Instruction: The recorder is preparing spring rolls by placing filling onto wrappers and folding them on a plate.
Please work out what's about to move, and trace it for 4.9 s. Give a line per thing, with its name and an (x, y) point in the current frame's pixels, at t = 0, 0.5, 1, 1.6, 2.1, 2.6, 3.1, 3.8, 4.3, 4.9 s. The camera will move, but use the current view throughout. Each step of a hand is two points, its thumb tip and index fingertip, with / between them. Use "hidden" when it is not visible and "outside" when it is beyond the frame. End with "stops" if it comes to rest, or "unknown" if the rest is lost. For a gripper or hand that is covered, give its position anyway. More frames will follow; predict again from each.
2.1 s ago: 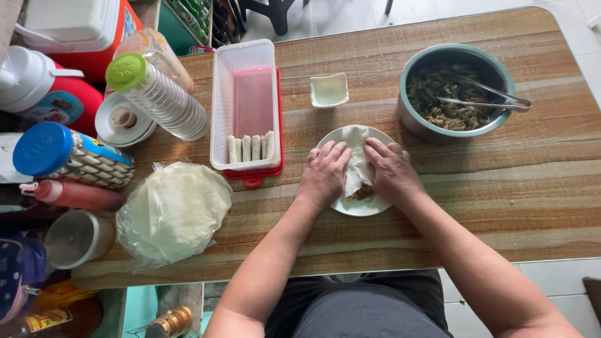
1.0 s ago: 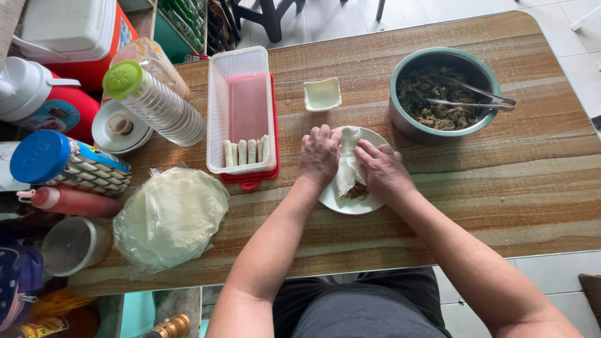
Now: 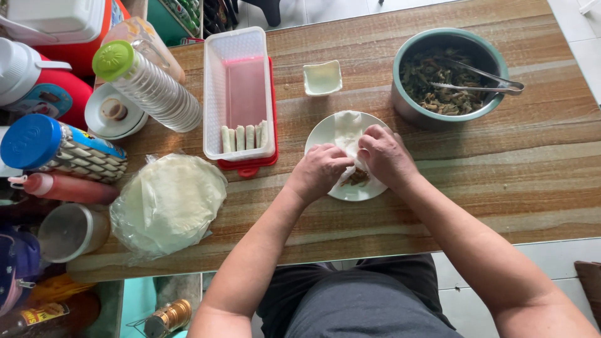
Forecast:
left hand: (346, 169)/(352, 165) (344, 185)/(346, 176) (343, 189)/(348, 177) (334, 183)/(340, 181) (346, 172)/(342, 173) (344, 169)/(343, 167) (345, 183)/(345, 179) (348, 172)/(350, 164) stops
right hand: (360, 153)/(360, 144) (372, 177)/(358, 169) (367, 187)/(357, 169) (368, 185)/(357, 170) (356, 193)/(358, 171) (356, 181)/(358, 173) (357, 180)/(357, 173) (365, 180)/(353, 171) (366, 173)/(357, 170) (362, 168)/(358, 166)

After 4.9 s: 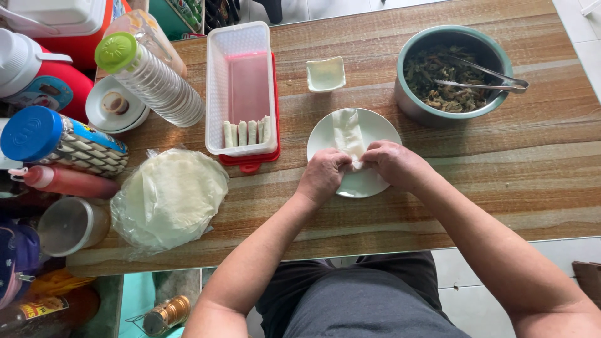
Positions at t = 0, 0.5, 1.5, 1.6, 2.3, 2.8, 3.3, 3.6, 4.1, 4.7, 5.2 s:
left hand: (351, 165)/(351, 163) (346, 157)/(348, 157) (346, 155)/(345, 150) (354, 164)/(351, 155) (346, 157)/(351, 156) (349, 156)/(348, 154) (353, 159)/(355, 154) (354, 158)/(355, 153) (353, 156)/(351, 152) (353, 148)/(357, 151) (350, 157)/(352, 154)
right hand: (365, 164)/(361, 162) (365, 160)/(362, 153) (364, 164)/(360, 161) (366, 163)/(360, 161) (367, 157)/(363, 158) (364, 160)/(360, 158) (360, 155)/(357, 154) (361, 153)/(359, 152) (364, 158)/(363, 157) (365, 154)/(362, 151) (366, 134)/(364, 133)

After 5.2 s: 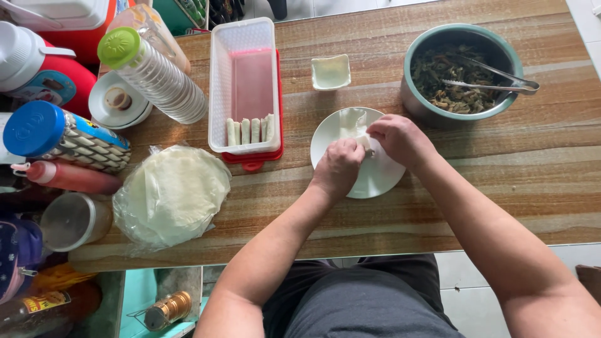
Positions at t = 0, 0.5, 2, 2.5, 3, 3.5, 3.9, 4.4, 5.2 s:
spring roll (white wrapper with filling): (358, 134) (358, 133) (355, 148) (357, 150) (359, 151) (359, 146) (361, 143) stops
right hand: (370, 135)/(368, 133) (367, 127)/(366, 127) (368, 170)/(365, 163) (369, 164)/(365, 157) (373, 151)/(371, 148) (371, 158)/(368, 153) (371, 154)/(369, 151) (367, 160)/(369, 156) (368, 150)/(366, 149)

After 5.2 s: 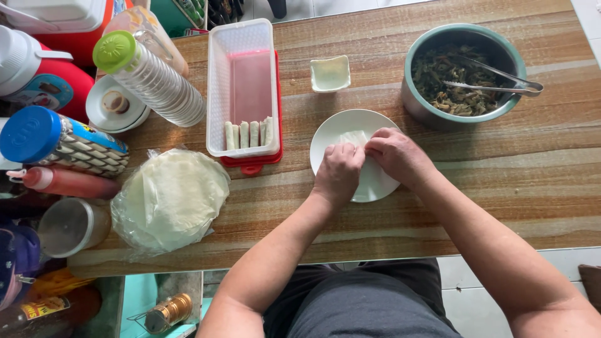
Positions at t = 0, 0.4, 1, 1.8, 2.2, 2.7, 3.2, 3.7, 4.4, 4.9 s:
left hand: (355, 162)/(358, 155) (358, 168)/(356, 143) (368, 173)/(354, 142) (382, 185)/(359, 144) (381, 182)/(360, 143) (380, 184)/(361, 142) (380, 184)/(362, 143) (380, 183)/(357, 145) (379, 185)/(356, 149) (374, 182)/(358, 153)
right hand: (369, 152)/(367, 151) (367, 145)/(366, 146) (323, 90)/(321, 88) (373, 140)/(356, 141) (378, 139)/(351, 136) (357, 122)/(336, 120) (346, 72)/(339, 63) (368, 147)/(354, 143) (361, 145)/(336, 127) (380, 138)/(359, 127)

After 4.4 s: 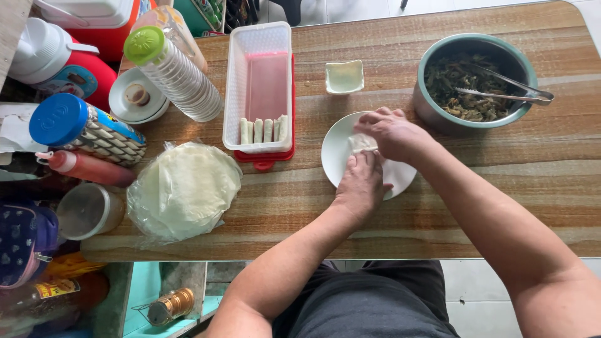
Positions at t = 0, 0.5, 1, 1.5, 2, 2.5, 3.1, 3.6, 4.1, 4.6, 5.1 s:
spring roll (white wrapper with filling): (364, 146) (369, 146) (374, 140) (368, 140) (372, 140) (376, 138) (378, 133) (377, 127) (377, 122) (378, 139) (375, 135)
left hand: (392, 188)/(370, 151) (387, 184)/(373, 155) (370, 149)/(374, 148) (388, 174)/(371, 141) (388, 171)/(370, 137) (395, 172)/(374, 132) (399, 175)/(377, 130) (393, 161)/(372, 117) (368, 124)/(371, 116) (376, 141)/(368, 136) (376, 139)/(370, 127)
right hand: (376, 148)/(351, 129) (395, 142)/(374, 130) (382, 154)/(377, 148) (380, 149)/(376, 144) (382, 148)/(381, 143) (398, 135)/(389, 121) (391, 142)/(388, 122) (393, 143)/(388, 123) (392, 141)/(388, 122) (393, 136)/(390, 118) (380, 143)/(378, 125)

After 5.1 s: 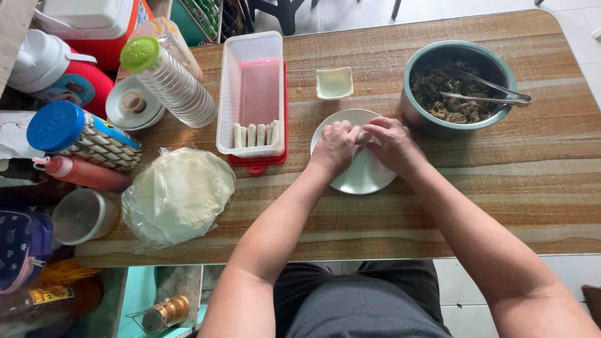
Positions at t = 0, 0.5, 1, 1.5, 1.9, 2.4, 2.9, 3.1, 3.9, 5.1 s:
spring roll (white wrapper with filling): (362, 137) (328, 117) (256, 124) (248, 136) stops
thin round white spring roll wrapper: (184, 192) (184, 192) (184, 192) (184, 192) (185, 190) (180, 192) (273, 161) (341, 152) (350, 153) (371, 159)
left hand: (362, 141)/(357, 130) (321, 111)/(317, 113) (220, 130)/(205, 111) (180, 193)/(158, 187) (180, 189)/(161, 177) (134, 177)/(135, 179) (263, 134)/(265, 128) (313, 135)/(311, 123) (350, 177)/(333, 173) (357, 175)/(356, 161)
right hand: (366, 145)/(364, 128) (335, 113)/(328, 105) (260, 115)/(257, 111) (246, 132)/(240, 117) (240, 120)/(235, 112) (261, 131)/(257, 125) (278, 155)/(266, 111) (330, 130)/(327, 116) (379, 172)/(366, 169) (509, 255)/(493, 226)

